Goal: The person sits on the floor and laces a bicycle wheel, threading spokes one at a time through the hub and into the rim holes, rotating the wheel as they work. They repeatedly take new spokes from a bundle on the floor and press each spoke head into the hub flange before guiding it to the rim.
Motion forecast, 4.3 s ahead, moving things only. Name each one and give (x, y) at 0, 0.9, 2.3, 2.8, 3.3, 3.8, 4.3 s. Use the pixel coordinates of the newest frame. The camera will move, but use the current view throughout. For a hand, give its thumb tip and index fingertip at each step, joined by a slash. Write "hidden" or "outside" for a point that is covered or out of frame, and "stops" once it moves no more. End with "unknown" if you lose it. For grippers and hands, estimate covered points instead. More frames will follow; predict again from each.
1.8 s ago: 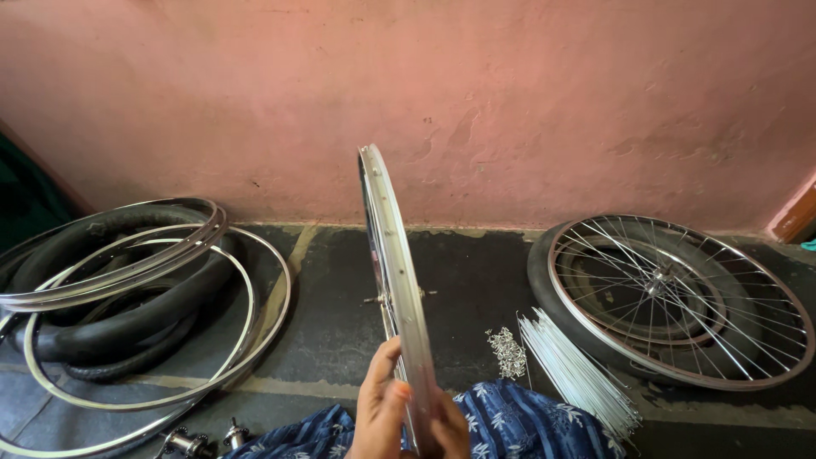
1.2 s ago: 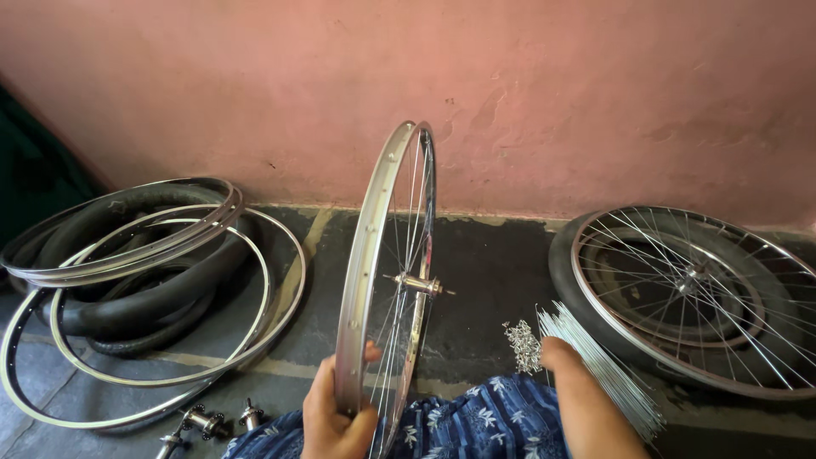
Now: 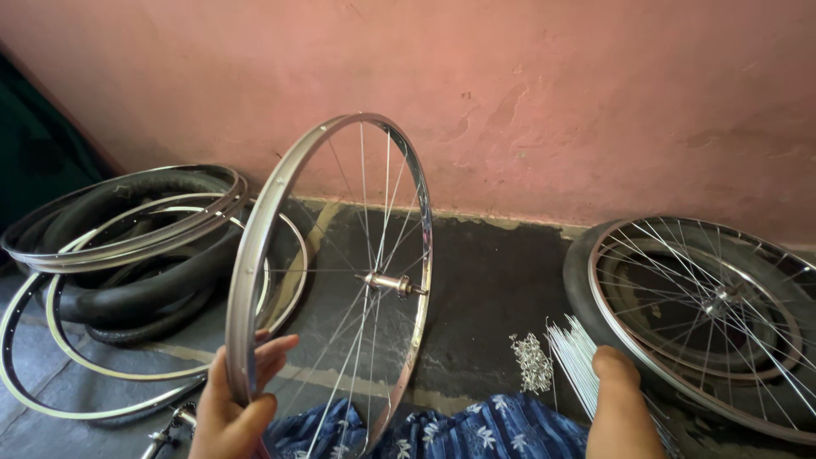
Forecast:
partly laced bicycle wheel: (357, 280) (356, 283) (377, 297) (388, 300) (377, 298) (348, 299) (360, 298)
thin metal spoke: hidden (495, 300) (445, 301) (458, 309) (335, 276) (317, 234) (357, 222)
left hand: (263, 406)/(258, 332) (257, 411)/(251, 335) (313, 443)/(307, 388) (391, 274)/(397, 275) (283, 243)/(289, 242) (280, 180)/(277, 180) (364, 168)/(335, 165)
right hand: (601, 341)/(604, 349) (487, 296)/(475, 292) (426, 296)/(433, 291) (432, 300)/(436, 294) (425, 303)/(429, 288) (394, 300)/(392, 284) (404, 302)/(403, 287)

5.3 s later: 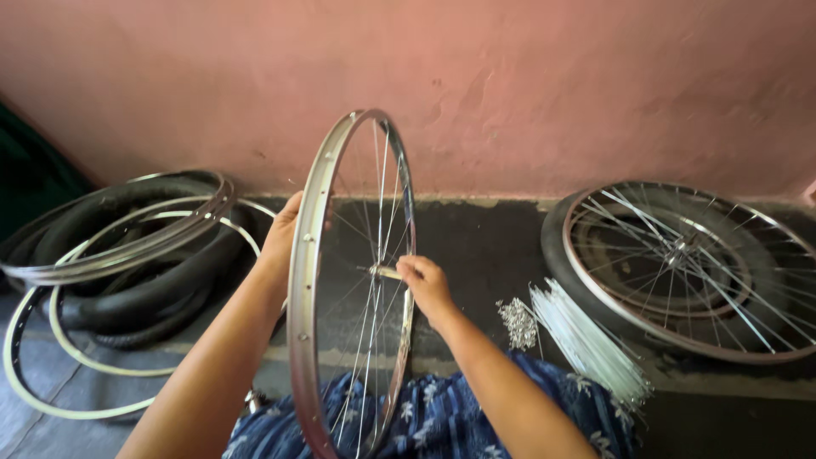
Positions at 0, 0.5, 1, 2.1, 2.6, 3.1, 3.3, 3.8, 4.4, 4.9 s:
partly laced bicycle wheel: (365, 274) (367, 278) (377, 280) (370, 262) (372, 258) (375, 266) (393, 269) (410, 284) (424, 283) (407, 287)
thin metal spoke: (396, 233) (417, 246) hidden hidden hidden hidden hidden hidden hidden hidden
small metal spoke nipple: hidden hidden hidden hidden hidden (462, 303) hidden hidden hidden (544, 391)
left hand: (322, 200)/(330, 193) (341, 314)/(323, 253) (351, 331)/(347, 274) (328, 354)/(347, 303) (336, 354)/(360, 302) (380, 348)/(375, 329) (424, 348)/(416, 332) (451, 366)/(476, 348) (471, 360)/(476, 357) (460, 345)/(467, 345)
right hand: (400, 265)/(397, 262) (409, 264)/(405, 263) (418, 275)/(411, 268) (496, 310)/(498, 316) (504, 307)/(504, 311) (461, 295)/(458, 294) (469, 369)/(459, 370) outside outside (545, 402)/(538, 390)

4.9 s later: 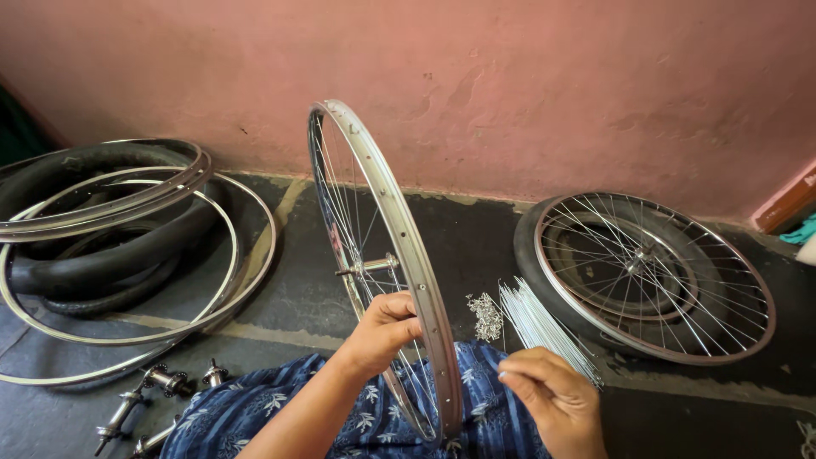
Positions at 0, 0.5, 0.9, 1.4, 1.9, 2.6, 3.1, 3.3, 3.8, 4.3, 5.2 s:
partly laced bicycle wheel: (380, 266) (380, 267) (375, 268) (372, 268) (375, 268) (365, 262) stops
small metal spoke nipple: (501, 372) (442, 333) (434, 331) (432, 335) (436, 340) hidden hidden hidden hidden hidden hidden
left hand: (427, 325)/(433, 326) (427, 327)/(432, 327) (430, 326)/(436, 324) (426, 328)/(433, 324) (429, 329)/(437, 331) (419, 332)/(426, 327) (421, 340)/(427, 337) (422, 340)/(428, 335) (422, 340)/(429, 337) (422, 346)/(427, 341) (427, 346)/(431, 343)
right hand: (501, 383)/(496, 371) (444, 338)/(447, 326) (437, 337)/(443, 326) (432, 348)/(430, 337) (442, 353)/(433, 341) (350, 140)/(328, 128) (340, 142)/(336, 139) (347, 144)/(342, 144) (333, 142)/(342, 132) (341, 146)/(358, 147) (341, 138)/(342, 139)

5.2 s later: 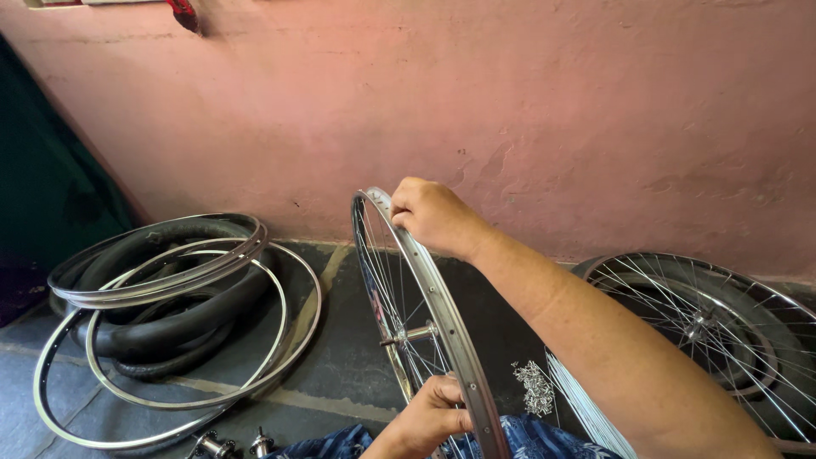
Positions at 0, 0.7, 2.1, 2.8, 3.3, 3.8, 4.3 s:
partly laced bicycle wheel: (420, 337) (415, 336) (419, 337) (389, 312) (382, 312) (375, 313) (390, 321)
left hand: (482, 422)/(486, 419) (480, 428)/(484, 442) (472, 434)/(491, 445) (398, 397)/(352, 347) (357, 423)/(347, 378) (341, 448)/(330, 382) (367, 455)/(360, 394)
right hand: (396, 217)/(396, 217) (441, 262)/(436, 244) outside outside (501, 397)/(497, 376) (618, 433)/(619, 434) (613, 419)/(615, 408)

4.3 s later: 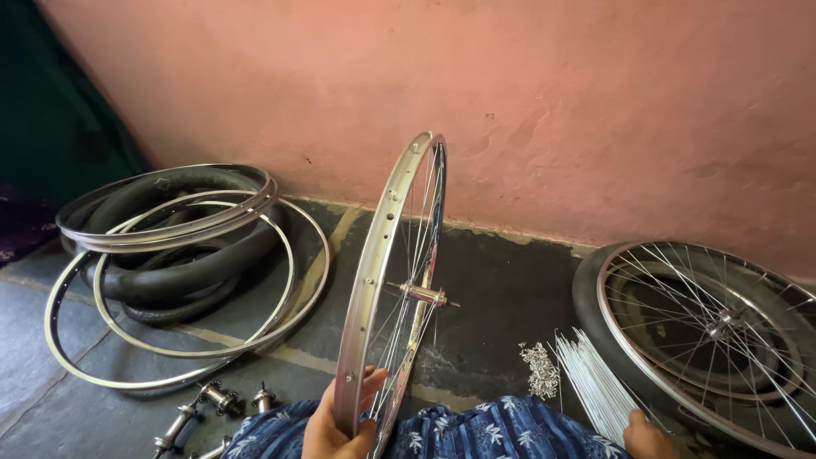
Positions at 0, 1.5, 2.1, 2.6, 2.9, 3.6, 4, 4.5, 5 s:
partly laced bicycle wheel: (399, 293) (365, 273) (401, 285) (392, 293) (390, 291) (385, 292) (378, 292) (375, 293) (389, 283)
thin metal spoke: hidden (473, 306) (433, 294) (434, 298) (349, 268) (388, 222) (402, 222) (393, 229) (376, 269)
left hand: (365, 426)/(362, 365) (281, 388)/(268, 325) (275, 387)/(317, 325) (384, 271)/(387, 269) (326, 255)/(328, 254) (388, 177)/(356, 180) (410, 177)/(403, 172) (383, 181)/(388, 179) (324, 276)/(346, 266)
right hand: (619, 410)/(622, 399) (508, 313)/(493, 310) (452, 302)/(440, 291) (449, 308)/(436, 293) (454, 308)/(442, 291) (446, 311)/(432, 294) (440, 313)/(429, 296) (437, 315)/(427, 297) (433, 313)/(427, 292)

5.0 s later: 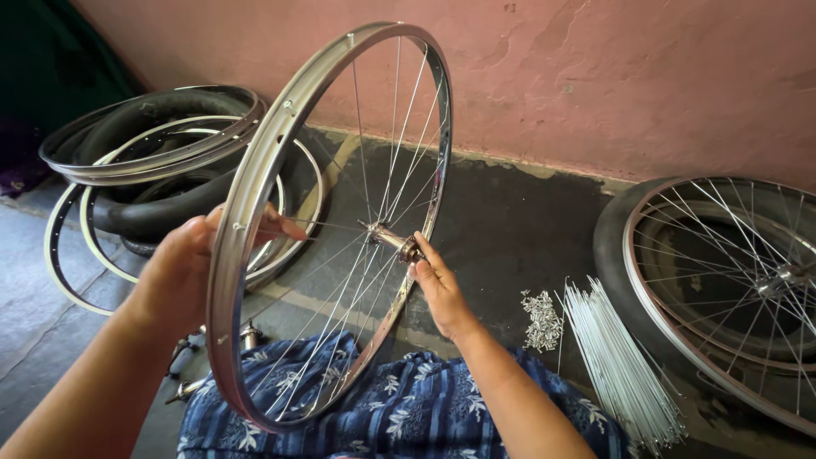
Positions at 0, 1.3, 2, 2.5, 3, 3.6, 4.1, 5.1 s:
partly laced bicycle wheel: (354, 232) (340, 248) (332, 255) (353, 256) (369, 245) (380, 235) (404, 237) (394, 240)
thin metal spoke: (312, 223) (341, 232) hidden hidden hidden hidden hidden hidden
left hand: (232, 235)/(276, 219) (285, 295)/(295, 249) (312, 284)/(319, 241) (332, 288)/(345, 242) (369, 349)/(380, 322) (387, 385)/(397, 360) (389, 391)/(405, 354) (391, 398)/(412, 344)
right hand: (418, 262)/(415, 237) (379, 238)/(369, 232) (341, 252)/(336, 238) (343, 260)/(327, 243) (406, 284)/(394, 257) (419, 191)/(389, 163) (473, 113)/(441, 74) (433, 117)/(435, 112)

